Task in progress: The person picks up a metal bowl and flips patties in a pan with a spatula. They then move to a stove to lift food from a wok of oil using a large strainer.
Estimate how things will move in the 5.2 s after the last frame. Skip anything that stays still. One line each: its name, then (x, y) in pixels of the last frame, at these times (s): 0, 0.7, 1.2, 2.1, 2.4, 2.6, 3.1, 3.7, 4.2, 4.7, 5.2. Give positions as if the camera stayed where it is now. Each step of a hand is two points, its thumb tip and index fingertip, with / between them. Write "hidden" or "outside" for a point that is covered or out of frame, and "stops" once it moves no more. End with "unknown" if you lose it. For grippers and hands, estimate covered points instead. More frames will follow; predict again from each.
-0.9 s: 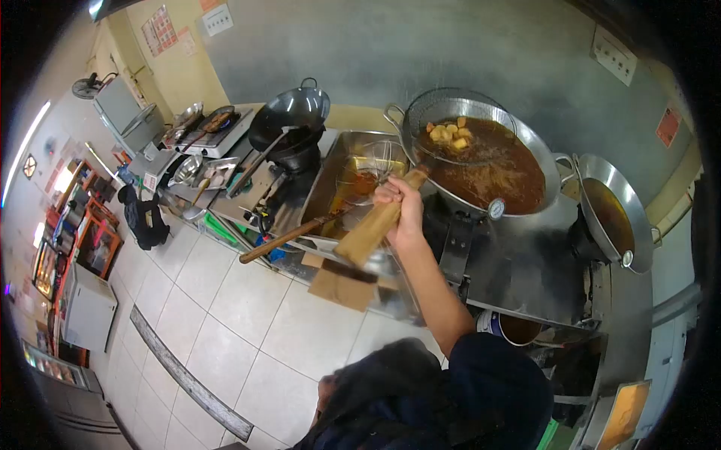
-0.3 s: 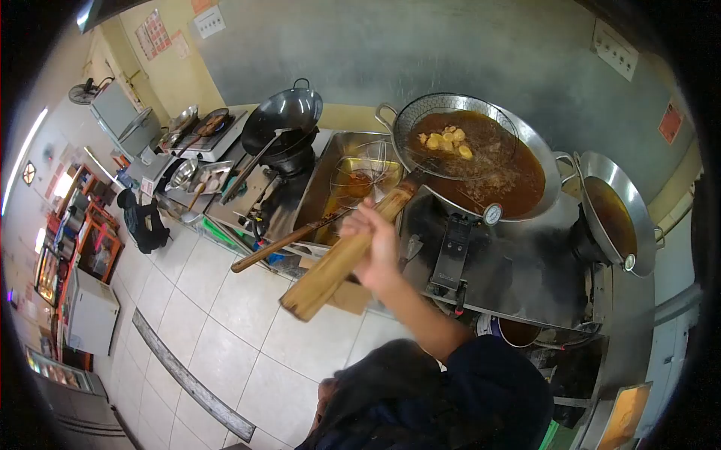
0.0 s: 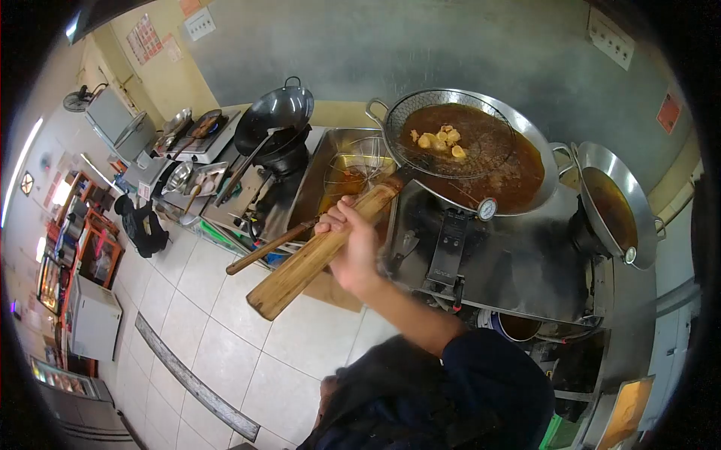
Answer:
right hand: (342, 201)/(347, 200) (349, 182)/(353, 186) (353, 188)/(355, 189) (348, 187)/(348, 199) (347, 182)/(348, 188) (342, 187)/(344, 190) stops

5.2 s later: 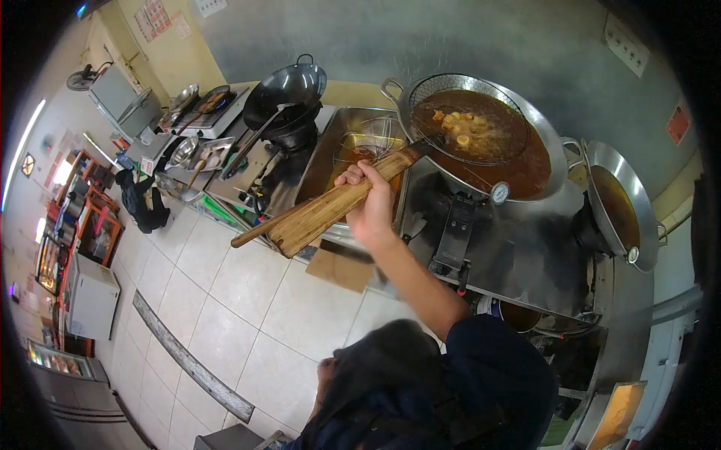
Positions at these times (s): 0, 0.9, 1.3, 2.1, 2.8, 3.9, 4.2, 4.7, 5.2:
large wire strainer with wooden handle: (412, 152) (414, 152) (413, 149) (415, 150) (407, 157) (427, 153) (431, 153) (437, 152) (436, 156)
left hand: (334, 355)/(334, 359) (337, 357)/(336, 359) (337, 358)/(337, 359) (338, 359)/(336, 360) (336, 359)/(334, 361) (347, 312)/(348, 306) (499, 272)/(505, 235) (485, 239)/(490, 195) (491, 235)/(490, 190)
right hand: (362, 160)/(365, 162) (362, 159)/(364, 162) (361, 145)/(360, 150) (380, 159)/(358, 158) (359, 161)/(355, 162) (366, 159)/(366, 162) (356, 160)/(357, 161) (351, 155)/(354, 158) (357, 158)/(359, 165)

